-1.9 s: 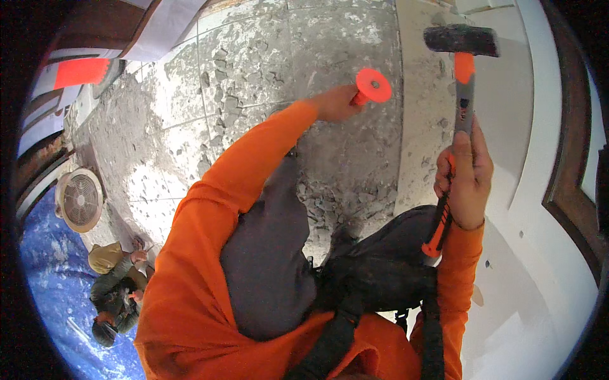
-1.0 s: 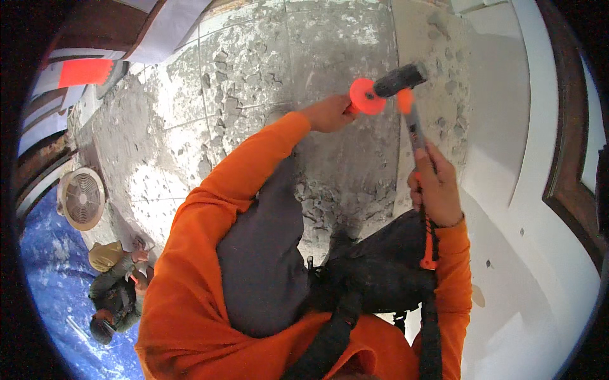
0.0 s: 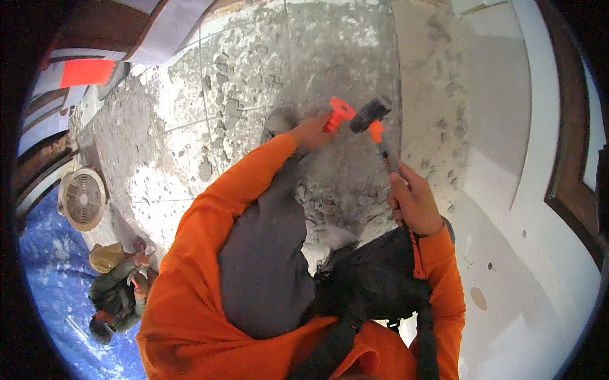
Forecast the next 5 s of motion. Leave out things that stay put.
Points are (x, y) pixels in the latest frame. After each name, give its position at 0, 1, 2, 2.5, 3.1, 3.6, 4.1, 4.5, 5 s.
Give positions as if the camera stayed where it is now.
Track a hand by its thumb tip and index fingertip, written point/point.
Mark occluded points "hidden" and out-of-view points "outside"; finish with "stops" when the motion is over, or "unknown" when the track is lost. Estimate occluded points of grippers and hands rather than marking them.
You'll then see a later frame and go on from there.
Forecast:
small sledgehammer with orange and grey handle: (385, 157) (434, 181) (426, 159) (428, 127) (384, 123) (427, 142) (426, 138) (435, 129) (438, 124)
chisel with orange hand guard: (332, 122) (296, 80) (310, 91) (325, 91) (334, 99) (338, 99) (339, 101) (338, 98) (340, 95)
left hand: (333, 132)/(332, 118) (311, 84)/(308, 80) (329, 100)/(327, 94) (337, 105)/(341, 90) (344, 108)/(350, 91) stops
right hand: (396, 175)/(392, 160) (437, 175)/(433, 180) (422, 169)/(420, 178) (421, 153)/(413, 155) (392, 155)/(395, 165) (419, 171)/(403, 174) (415, 166)/(405, 171) (422, 160)/(410, 169) (422, 152)/(412, 163)

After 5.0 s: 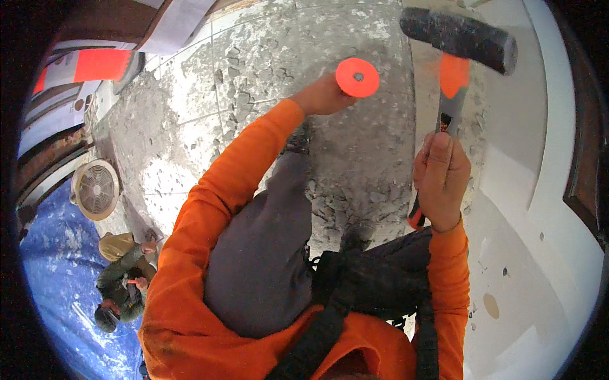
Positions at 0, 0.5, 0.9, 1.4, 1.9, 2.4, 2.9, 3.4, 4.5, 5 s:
small sledgehammer with orange and grey handle: (449, 106) (456, 102) (415, 110) (401, 106) (419, 114) (422, 118) (429, 131) (464, 143) (459, 130) (370, 138)
chisel with orange hand guard: (350, 85) (349, 84) (347, 82) (345, 87) (332, 83) (348, 88) (361, 96) (359, 100) (291, 92) (148, 161)
left hand: (356, 100)/(361, 85) (356, 95)/(358, 83) (355, 93)/(355, 83) (354, 96)/(355, 85) (346, 96)/(350, 79) (355, 100)/(361, 88) (365, 106)/(374, 96) (364, 112)/(373, 101) (308, 102)/(312, 86) (169, 169)/(167, 170)
right hand: (432, 137)/(422, 150) (434, 131)/(426, 148) (419, 127)/(413, 151) (410, 138)/(407, 153) (420, 134)/(417, 159) (425, 136)/(419, 163) (434, 154)/(421, 179) (457, 164)/(440, 178) (438, 153)/(432, 173) (374, 106)/(371, 117)

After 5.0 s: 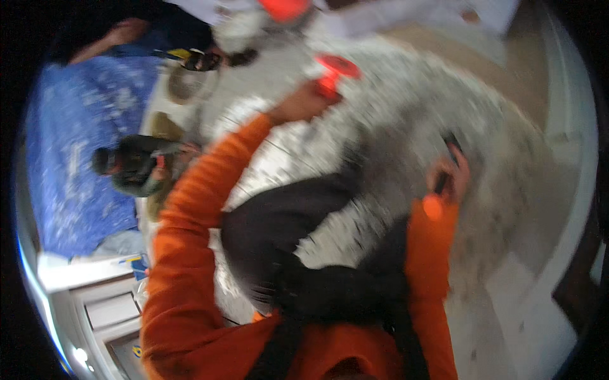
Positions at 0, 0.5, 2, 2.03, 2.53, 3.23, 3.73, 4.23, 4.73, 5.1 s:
small sledgehammer with orange and grey handle: (445, 174) (465, 223) (508, 173) (509, 169) (502, 165) (501, 164) (490, 163) (491, 204) (500, 207) (503, 209)
chisel with orange hand guard: (328, 86) (366, 148) (373, 193) (368, 196) (388, 132) (337, 114) (327, 115) (454, 203) (451, 187) (448, 182)
left hand: (339, 101)/(330, 102) (377, 160)/(372, 154) (379, 197)/(387, 185) (378, 198)/(384, 184) (398, 134)/(396, 135) (342, 99)/(347, 106) (329, 96)/(332, 102) (455, 208)/(451, 199) (451, 195)/(458, 185) (456, 188)/(457, 175)
right hand: (457, 156)/(452, 161) (480, 204)/(477, 205) (508, 188)/(514, 185) (508, 183)/(514, 180) (498, 180)/(505, 178) (522, 188)/(522, 170) (506, 170)/(510, 160) (485, 221)/(488, 224) (496, 205)/(491, 210) (502, 214)/(494, 222)

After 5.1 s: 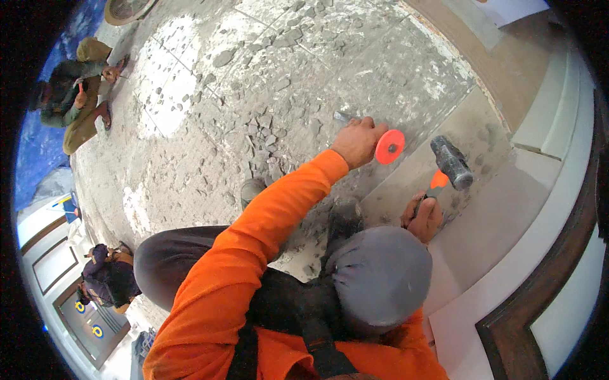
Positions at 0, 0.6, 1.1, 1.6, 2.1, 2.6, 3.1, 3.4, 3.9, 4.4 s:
small sledgehammer with orange and grey handle: (433, 191) (410, 188) (426, 190) (408, 187) (421, 199) (419, 195) (410, 177) (419, 179) (413, 173) (426, 189)
chisel with orange hand guard: (368, 136) (370, 126) (374, 129) (345, 130) (369, 130) (371, 124) (374, 122) (376, 119) (368, 119) (374, 120)
left hand: (376, 146)/(381, 131) (389, 140)/(390, 126) (390, 139)/(388, 128) (362, 142)/(363, 129) (384, 143)/(387, 128) (391, 138)/(390, 122) (393, 136)/(392, 121) stops
right hand: (430, 196)/(417, 202) (419, 194)/(400, 202) (434, 192)/(412, 196) (413, 193)/(394, 203) (425, 207)/(403, 207) (424, 201)/(403, 204) (414, 185)/(400, 194) (417, 185)/(404, 192) (416, 179)/(402, 196) (420, 190)/(405, 194)

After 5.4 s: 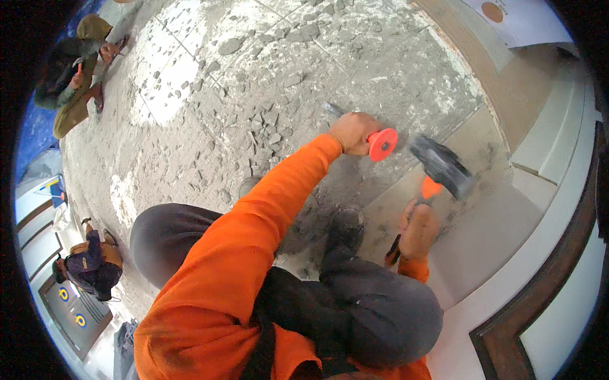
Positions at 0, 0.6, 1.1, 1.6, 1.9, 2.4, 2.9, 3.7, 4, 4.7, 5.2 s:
small sledgehammer with orange and grey handle: (423, 199) (431, 217) (430, 206) (420, 186) (453, 202) (471, 193) (463, 184) (435, 191) (426, 204) (420, 201) (436, 182)
chisel with orange hand guard: (362, 132) (381, 144) (384, 134) (383, 132) (384, 126) (387, 124) (382, 119) (330, 93) (261, 87) (368, 129) (372, 118)
left hand: (376, 147)/(376, 136) (401, 160)/(402, 149) (403, 149)/(402, 132) (407, 144)/(402, 129) (406, 138)/(401, 124) (406, 132)/(401, 120) (402, 125)/(397, 114) (345, 82)/(340, 78) (277, 63)/(274, 67) (386, 135)/(385, 121) (398, 127)/(393, 114)
right hand: (417, 207)/(406, 215) (427, 221)/(416, 225) (428, 212)/(412, 214) (425, 196)/(420, 199) (447, 201)/(429, 213) (467, 197)/(447, 192) (466, 184)/(442, 184) (437, 193)/(419, 207) (422, 204)/(412, 217) (421, 207)/(406, 216) (440, 190)/(423, 202)

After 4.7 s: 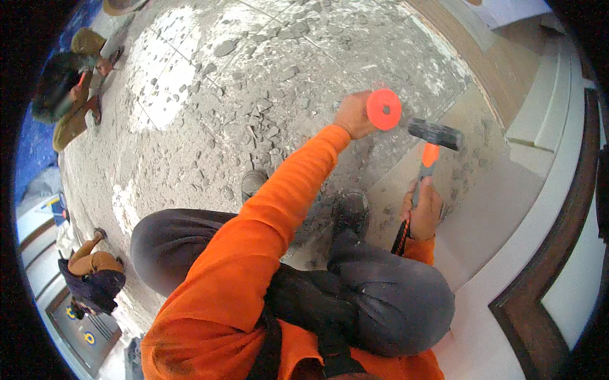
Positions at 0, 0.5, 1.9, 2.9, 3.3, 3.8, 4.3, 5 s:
small sledgehammer with orange and grey handle: (424, 174) (438, 151) (452, 200) (425, 190) (420, 188) (422, 193) (438, 200) (413, 186)
chisel with orange hand guard: (367, 111) (370, 101) (395, 142) (388, 140) (388, 133) (389, 136) (387, 135) (378, 129)
left hand: (385, 116)/(383, 102) (396, 107)/(390, 95) (411, 153)/(412, 142) (408, 154)/(411, 139) (408, 149)/(406, 133) (409, 149)/(410, 133) (406, 150)/(406, 134) (396, 146)/(396, 129)
right hand: (426, 178)/(412, 190) (443, 158)/(428, 173) (461, 204)/(438, 208) (428, 197)/(415, 205) (421, 202)/(411, 206) (416, 201)/(414, 205) (436, 204)/(420, 210) (414, 193)/(402, 205)

